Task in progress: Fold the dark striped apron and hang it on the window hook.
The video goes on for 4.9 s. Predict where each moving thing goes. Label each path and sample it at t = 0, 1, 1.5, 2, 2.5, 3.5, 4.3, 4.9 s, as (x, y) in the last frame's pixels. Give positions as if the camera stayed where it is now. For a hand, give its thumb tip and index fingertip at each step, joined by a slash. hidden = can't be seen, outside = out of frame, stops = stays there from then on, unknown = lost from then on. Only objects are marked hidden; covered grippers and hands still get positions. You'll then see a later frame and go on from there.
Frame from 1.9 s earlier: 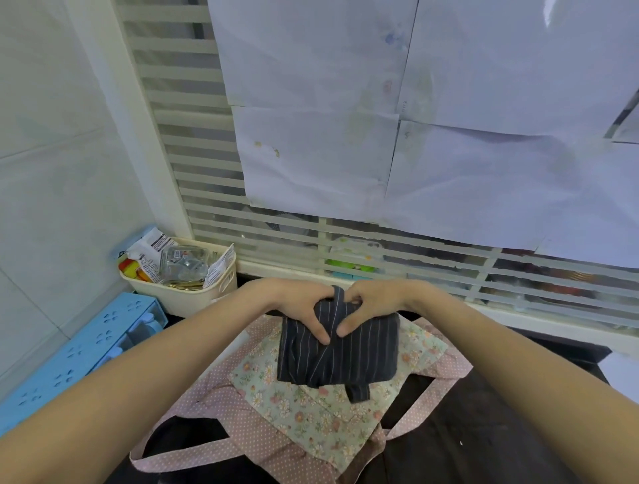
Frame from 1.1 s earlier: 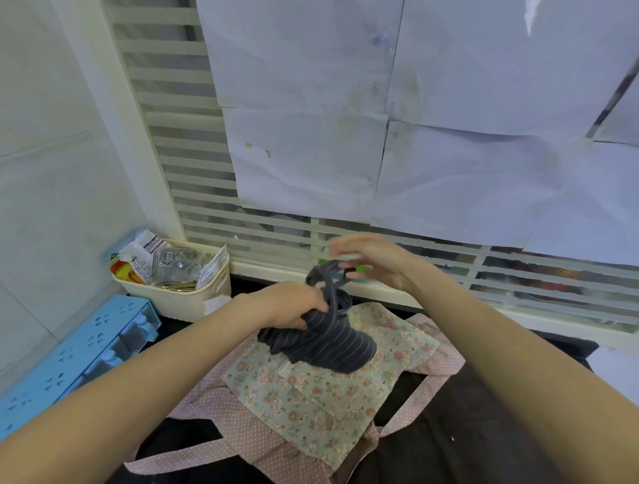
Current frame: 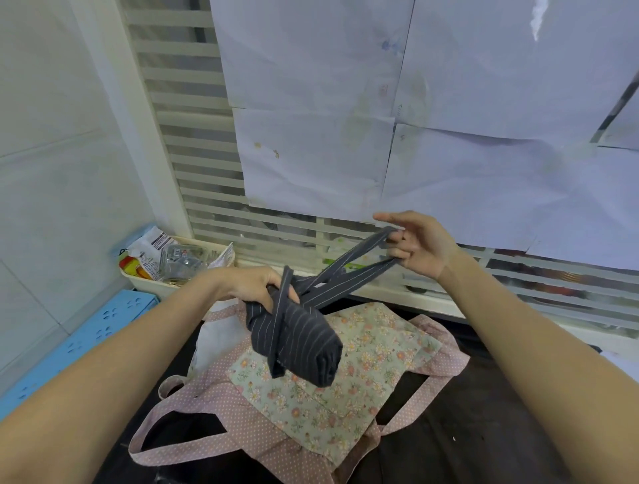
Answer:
dark pinstriped apron: (296, 334) (317, 272) (315, 229) (355, 221) (328, 238) (374, 300) (375, 321) (378, 306)
left hand: (275, 315)/(300, 307) (293, 264)/(301, 250) (292, 232)/(295, 223) (320, 227)/(328, 209) (306, 237)/(308, 230) (329, 218)/(338, 194) (349, 257)/(352, 263) (357, 278)/(354, 278)
right hand: (383, 220)/(373, 220) (341, 286)/(344, 255) (370, 257)/(363, 287) (398, 245)/(396, 244) (361, 241)/(357, 230) (370, 272)/(362, 256) (382, 291)/(369, 276) (386, 274)/(378, 260)

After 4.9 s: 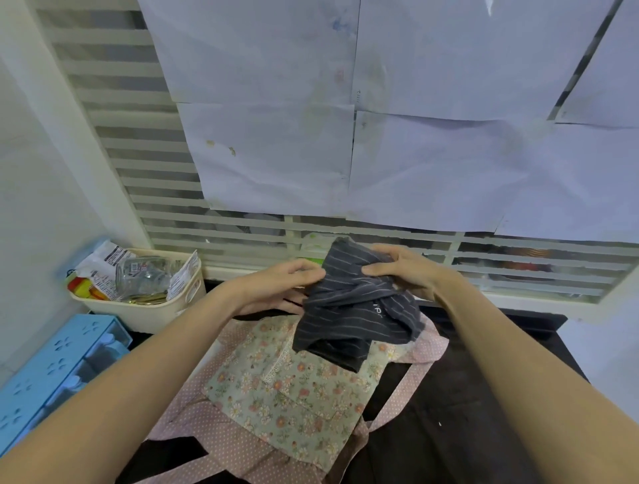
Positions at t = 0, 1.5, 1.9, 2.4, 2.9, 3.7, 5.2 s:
dark pinstriped apron: (354, 304) (333, 242) (306, 243) (326, 247) (313, 238) (321, 223) (341, 175)
left hand: (329, 279)/(327, 278) (308, 225)/(318, 212) (289, 223)/(289, 221) (310, 232)/(316, 217) (292, 228)/(296, 212) (312, 222)/(310, 210) (321, 171)/(314, 153)
right hand: (359, 271)/(351, 256) (368, 237)/(366, 231) (346, 209)/(345, 225) (368, 222)/(366, 226) (341, 202)/(345, 202) (362, 202)/(351, 193) (369, 110)/(350, 116)

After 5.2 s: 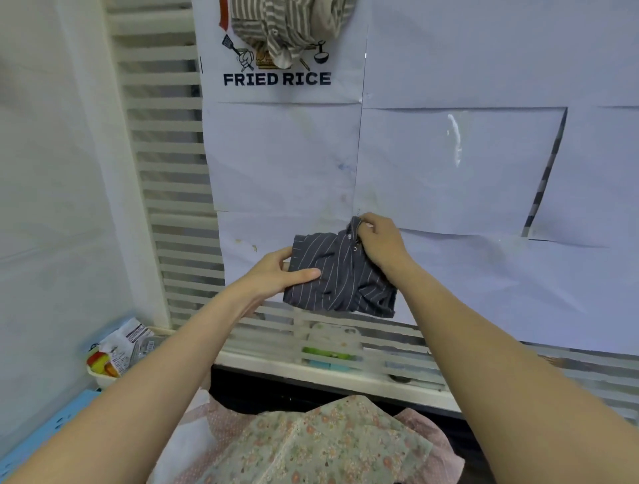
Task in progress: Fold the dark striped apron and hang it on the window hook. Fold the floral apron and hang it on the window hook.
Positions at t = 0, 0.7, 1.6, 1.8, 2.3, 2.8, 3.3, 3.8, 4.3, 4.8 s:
dark pinstriped apron: (339, 274) (352, 111) outside outside outside outside outside outside outside hidden
left hand: (321, 271)/(318, 255) (323, 99)/(325, 85) outside outside outside outside outside outside outside (384, 362)/(394, 325)
right hand: (364, 225)/(349, 228) (377, 44)/(364, 59) outside outside outside outside outside outside outside (405, 338)/(396, 326)

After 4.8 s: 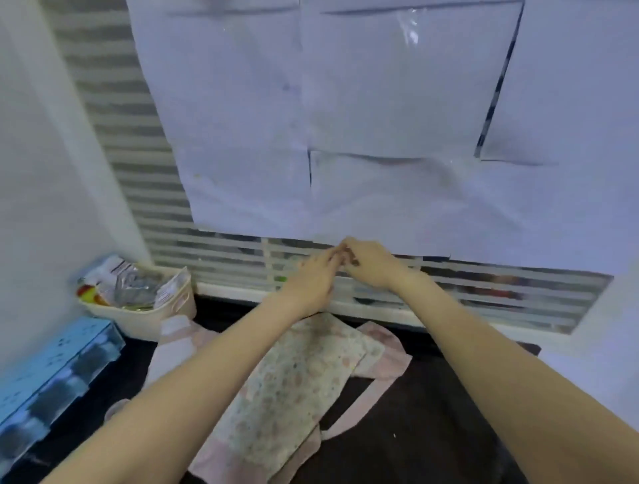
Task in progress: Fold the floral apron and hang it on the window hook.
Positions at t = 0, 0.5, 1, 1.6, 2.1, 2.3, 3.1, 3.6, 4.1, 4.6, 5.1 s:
pink floral apron: (290, 387) (290, 387) (256, 389) (260, 384) (259, 368) (267, 339) (250, 333) (295, 346) (317, 378) (328, 361) (285, 128)
left hand: (328, 283)/(341, 251) (289, 438)/(299, 405) (285, 408)/(281, 391) (242, 399)/(238, 406) (198, 456)/(224, 399) (194, 355)/(199, 334) (220, 225)/(231, 234) (225, 341)/(211, 335) (297, 297)/(272, 245) (311, 318)/(305, 316) outside
right hand: (346, 261)/(342, 252) (334, 396)/(337, 379) (290, 327)/(285, 328) outside/(247, 441) (247, 400)/(252, 403) (271, 264)/(265, 262) (229, 263)/(252, 226) (352, 238)/(350, 232) (324, 247)/(323, 258) (279, 207)/(302, 236) (392, 6)/(395, 23)

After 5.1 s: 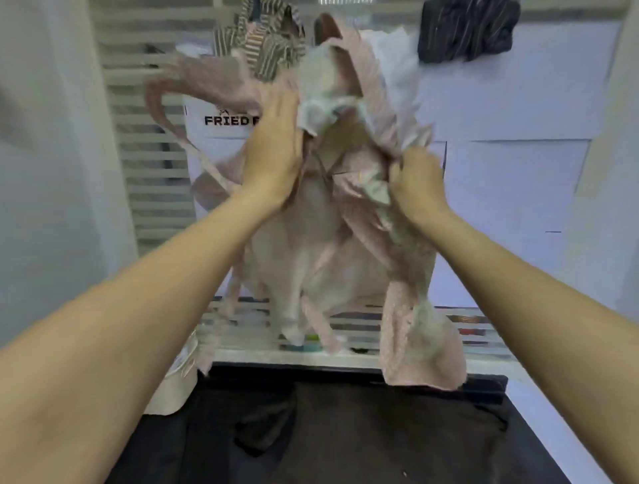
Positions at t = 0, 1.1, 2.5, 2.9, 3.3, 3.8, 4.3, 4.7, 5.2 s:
pink floral apron: (324, 215) (368, 329) (371, 335) (364, 356) (360, 349) (366, 351) (357, 360) (368, 369) (353, 381)
left hand: (292, 114)/(295, 107) (335, 129)/(325, 145) (307, 159)/(320, 186) (321, 179)/(334, 169) (332, 162)/(328, 167) (376, 254)/(372, 236) (347, 230)/(335, 242) (321, 240)/(301, 253) (313, 218)/(296, 220)
right hand: (395, 161)/(392, 164) (402, 198)/(409, 201) (430, 226)/(439, 237) (315, 280)/(337, 230) (356, 233)/(364, 240) (361, 195)/(357, 202) (343, 263)/(349, 256) (412, 266)/(425, 266) (372, 277)/(371, 276)

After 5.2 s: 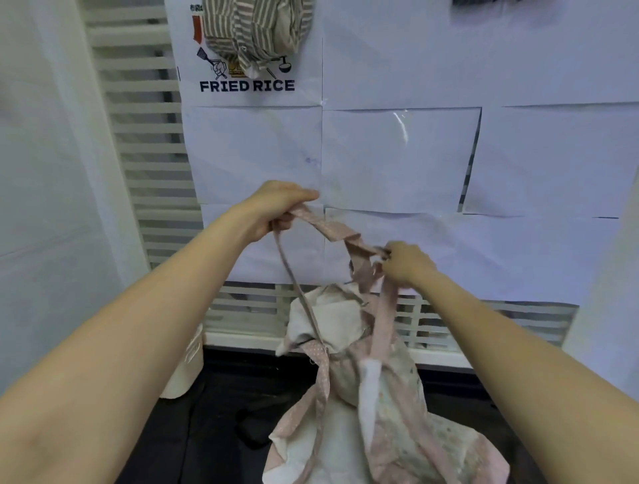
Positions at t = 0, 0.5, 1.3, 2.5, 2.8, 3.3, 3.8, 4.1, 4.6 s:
pink floral apron: (359, 384) (352, 365) (323, 394) (365, 362) (363, 376) (355, 379) (377, 269) (365, 404) (381, 408)
left hand: (318, 198)/(297, 201) (360, 239)/(356, 231) (327, 269)/(314, 257) (328, 315)/(334, 302) (320, 279)/(326, 274) (310, 319)/(331, 280) (335, 127)/(343, 117) (316, 358)/(314, 361) (377, 293)/(378, 302)
right hand: (386, 266)/(385, 265) (416, 161)/(396, 169) (365, 192)/(360, 205) (463, 138)/(450, 115) (368, 244)/(377, 239) (398, 291)/(395, 296) (470, 74)/(451, 62) (437, 373)/(429, 363) (452, 302)/(446, 307)

